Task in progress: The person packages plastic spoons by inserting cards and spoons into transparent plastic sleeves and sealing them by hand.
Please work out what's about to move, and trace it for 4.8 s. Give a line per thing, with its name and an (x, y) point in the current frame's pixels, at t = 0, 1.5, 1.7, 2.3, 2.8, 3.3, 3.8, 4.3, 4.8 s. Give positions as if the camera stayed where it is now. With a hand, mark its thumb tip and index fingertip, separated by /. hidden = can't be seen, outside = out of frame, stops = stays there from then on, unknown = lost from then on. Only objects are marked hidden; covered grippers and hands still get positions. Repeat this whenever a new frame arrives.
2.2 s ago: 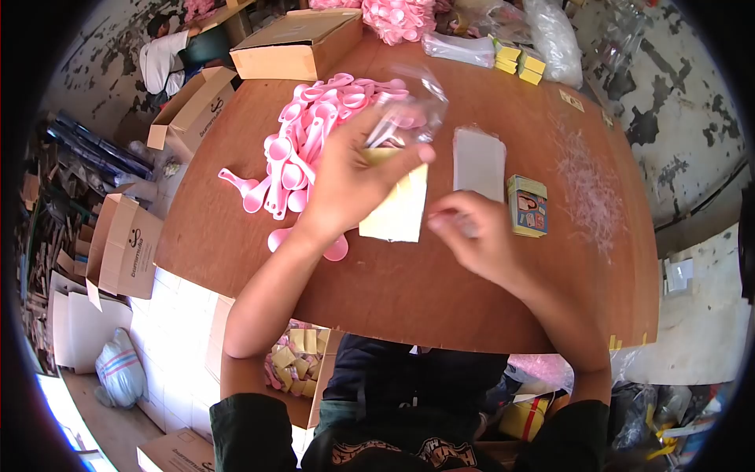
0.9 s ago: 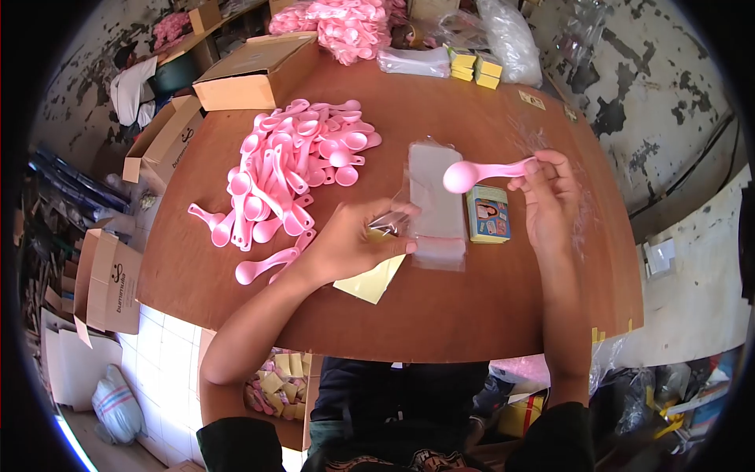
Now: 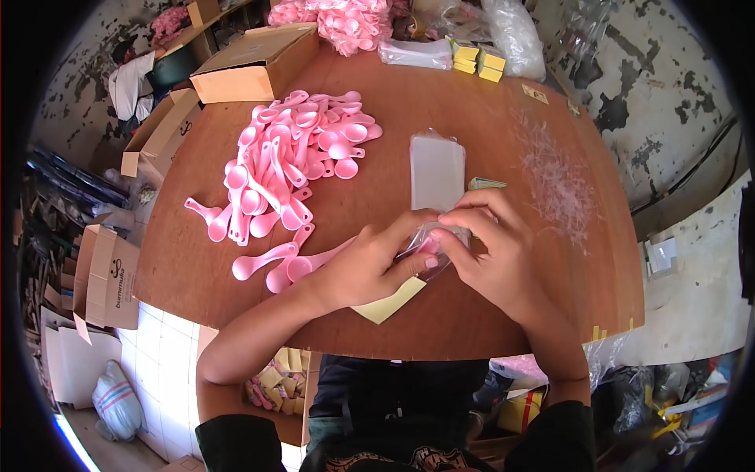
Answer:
clear sleeve with yellow card: (399, 283) (409, 254) (420, 261) (455, 220) (429, 251) (426, 247) (422, 255) (416, 258) (418, 248)
pink plastic spoon: (429, 248) (410, 222) (424, 238) (450, 219) (438, 232) (434, 231) (433, 228) (429, 230) (435, 223)
left hand: (434, 257)/(437, 223) (410, 235)/(421, 199) (425, 247)/(433, 224) (428, 256)/(411, 173) (430, 256)/(426, 216) (407, 214)/(412, 208) (399, 214)/(408, 208) (394, 214)/(408, 210) (407, 226)/(410, 187)
right hand: (442, 228)/(450, 220) (578, 169)/(582, 157) (491, 235)/(486, 205) (475, 188)/(473, 181) (452, 224)/(448, 212) (456, 224)/(448, 214) (456, 224)/(448, 220) (455, 231)/(442, 227) (441, 239)/(446, 223)

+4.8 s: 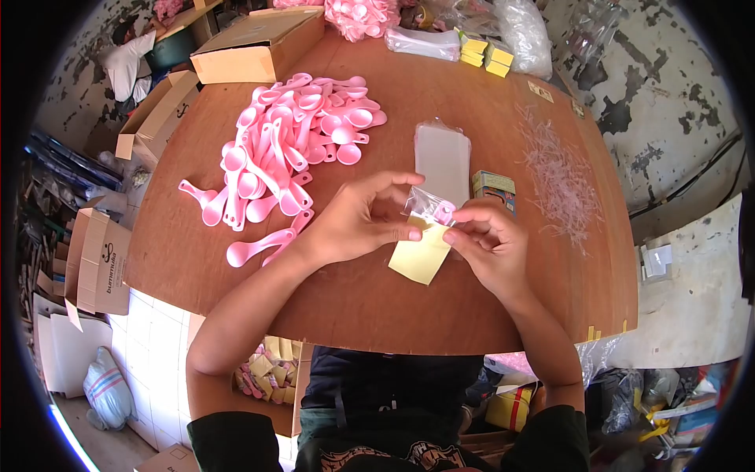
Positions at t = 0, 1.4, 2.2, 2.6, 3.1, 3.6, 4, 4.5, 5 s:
clear plastic sleeve: hidden (451, 190) (416, 242) (395, 237) (395, 275) (387, 283) (386, 288) (396, 285) (441, 259)
yellow-backed printed card: hidden hidden (499, 199) (496, 203) (483, 202) (462, 213) (443, 245) (423, 258) (432, 265)
left hand: (413, 217)/(418, 177) (431, 253)/(436, 235) (424, 239)/(424, 231) (409, 194)/(417, 188) (434, 235)/(435, 239) (433, 245)/(436, 245) (434, 246)/(431, 251) (445, 243)/(438, 237) (470, 234)/(472, 214)
right hand: (448, 232)/(454, 215) (467, 216)/(465, 219) (502, 221)/(504, 206) (506, 224)/(508, 214) (526, 193)/(520, 189) (507, 203)/(507, 202) (472, 227)/(470, 222) (461, 239)/(457, 233) (462, 256)/(449, 237)

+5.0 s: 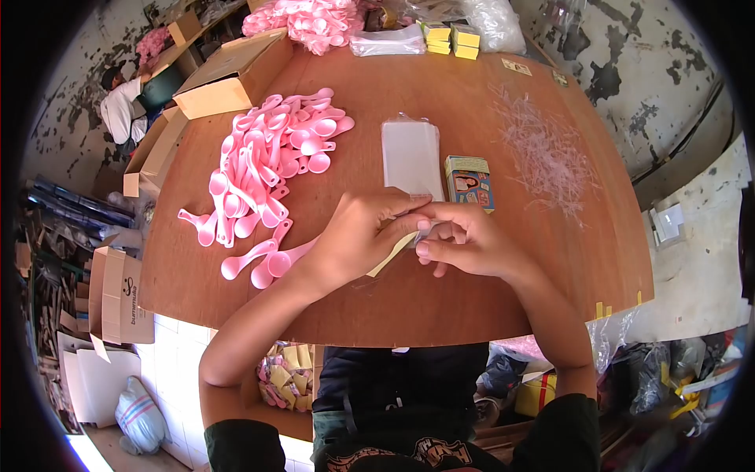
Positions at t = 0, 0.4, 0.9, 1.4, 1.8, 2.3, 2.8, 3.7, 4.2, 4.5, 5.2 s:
clear plastic sleeve: (399, 248) (376, 279) (363, 248) (356, 239) (363, 251) (381, 268) (377, 276) (376, 280) (381, 292) stops
yellow-backed printed card: (390, 255) (367, 290) (356, 266) (351, 261) (358, 272) (379, 276) (377, 280) (370, 297) (374, 305) stops
pink plastic spoon: (315, 146) (315, 146) (315, 146) (300, 151) (435, 137) (438, 193) (424, 209) (398, 243) (405, 252) stops
left hand: (422, 219)/(426, 199) (415, 231)/(426, 210) (387, 238)/(380, 180) (381, 237)/(370, 175) (391, 242)/(386, 185) (415, 263)/(416, 237) (414, 248)/(422, 236) (404, 244)/(409, 213) (410, 258)/(412, 226) (409, 263)/(412, 232) (412, 264)/(423, 229)
right hand: (419, 242)/(407, 226) (402, 262)/(403, 255) (349, 153)/(352, 136) (322, 149)/(326, 143) (473, 104)/(470, 91) (474, 154)/(474, 146) (454, 179)/(457, 169) (419, 205)/(425, 194) (415, 226)/(425, 219) (420, 232)/(424, 227) (437, 219)/(436, 217)

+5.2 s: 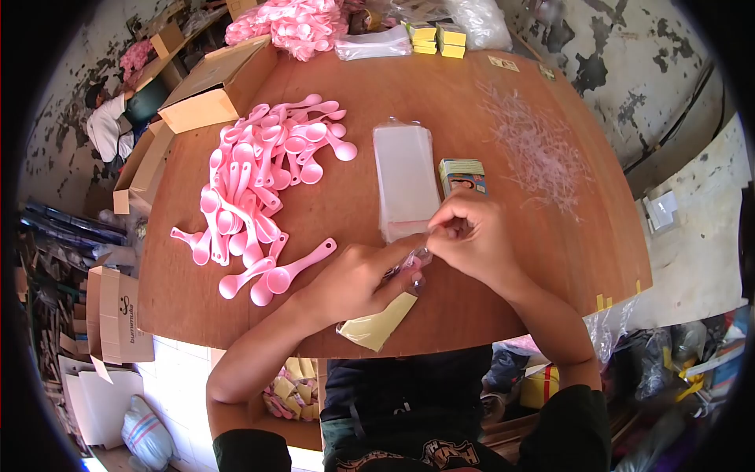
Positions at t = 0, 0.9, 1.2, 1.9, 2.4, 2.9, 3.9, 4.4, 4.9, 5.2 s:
clear plastic sleeve: (385, 304) (387, 250) (399, 214) (400, 238) (410, 257) (403, 245) (398, 256) (390, 304) hidden hidden
yellow-backed printed card: (377, 322) (379, 285) (394, 235) (407, 270) (408, 280) (404, 270) (399, 268) (390, 317) hidden hidden
pink plastic spoon: (412, 264) (389, 236) (402, 210) (405, 236) (407, 240) (402, 230) (400, 224) (393, 261) hidden hidden
left hand: (415, 273)/(424, 238) (389, 245)/(384, 191) (397, 266)/(369, 181) (409, 265)/(408, 246) (392, 234)/(400, 226) (380, 219)/(388, 205) (379, 227)/(384, 213) (390, 302)/(397, 255) (341, 426)/(347, 390) (386, 347)/(395, 320)
right hand: (436, 226)/(436, 224) (488, 174)/(474, 161) (438, 159)/(437, 149) (433, 157)/(420, 141) (417, 228)/(408, 225) (428, 217)/(420, 211) (423, 231)/(417, 220) (422, 280)/(413, 237) (419, 209)/(426, 208) (419, 207)/(421, 206)

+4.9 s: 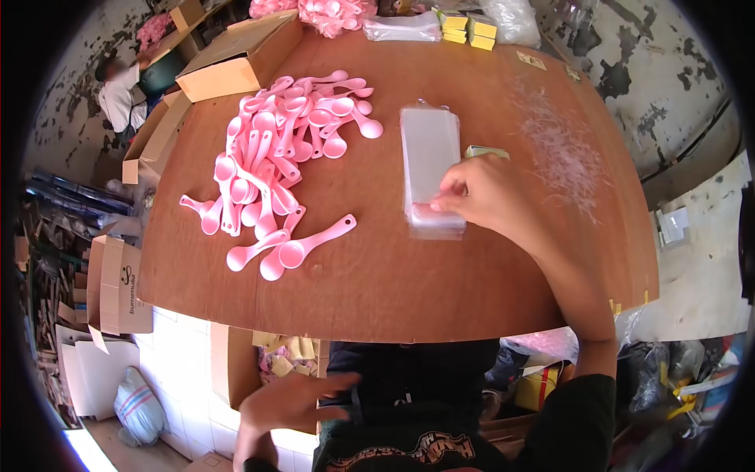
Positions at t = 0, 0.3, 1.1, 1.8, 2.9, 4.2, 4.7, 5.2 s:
clear plastic sleeve: (431, 168) (429, 173) (406, 195) (377, 223) (372, 274) (381, 266) (378, 305) (371, 286)
yellow-backed printed card: hidden hidden (481, 161) (496, 165) (398, 246) (354, 292) (338, 316) (337, 306)
pink plastic spoon: (256, 248) (256, 248) (256, 248) (256, 248) (256, 248) (256, 248) (254, 250) (292, 160)
left hand: (345, 412)/(354, 375) (406, 331)/(417, 304) (407, 217)/(404, 206) (401, 197)/(409, 188) (424, 234)/(433, 219) (407, 273)/(426, 235) (392, 319)/(422, 290) (394, 307)/(427, 275)
right hand: (447, 192)/(454, 192) (447, 191)/(448, 190) (455, 215)/(457, 201) (523, 165)/(522, 162) (437, 227)/(429, 219) (462, 175)/(450, 149) (268, 230)/(268, 225) (319, 153)/(321, 145)

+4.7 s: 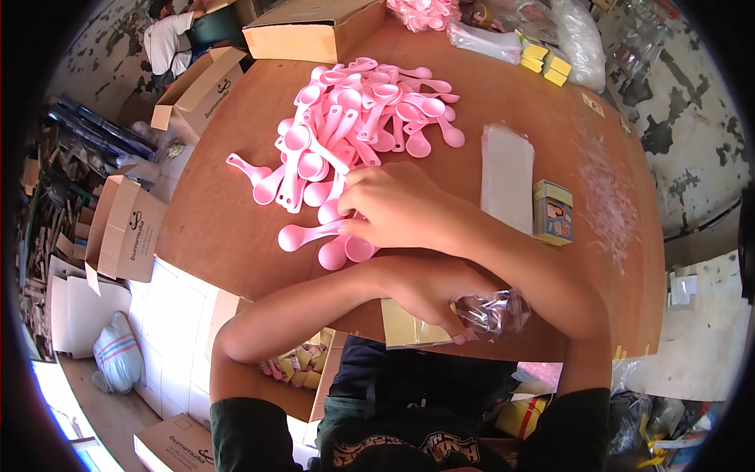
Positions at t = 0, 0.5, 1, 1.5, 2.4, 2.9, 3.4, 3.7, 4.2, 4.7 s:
clear plastic sleeve: (454, 319) (454, 300) (453, 271) (463, 280) (446, 297) (490, 279) (478, 250) (474, 249) (478, 252) (478, 253)
yellow-backed printed card: (413, 323) (416, 314) (436, 288) (445, 295) (434, 311) (477, 303) (469, 279) (465, 280) (466, 286) (466, 287)
pink plastic spoon: (314, 232) (398, 153) (535, 203) (495, 240) (479, 271) (502, 262) (488, 231) (481, 230) (484, 237) (484, 238)
left hand: (459, 333)/(490, 310) (466, 323)/(500, 298) (480, 272)/(499, 237) (492, 246)/(499, 240) (476, 259)/(487, 250) (491, 242)/(512, 232) (489, 215)/(490, 206) (481, 206)/(488, 199) (486, 213)/(491, 205) (487, 214)/(493, 206)
right hand: (348, 218)/(347, 212) (447, 159)/(448, 151) (578, 183)/(566, 181) (522, 209)/(519, 208) (507, 249)/(509, 243) (602, 219)/(600, 215) (626, 184)/(624, 174) (633, 202)/(617, 182) (624, 187)/(622, 184) (621, 218)/(622, 205)

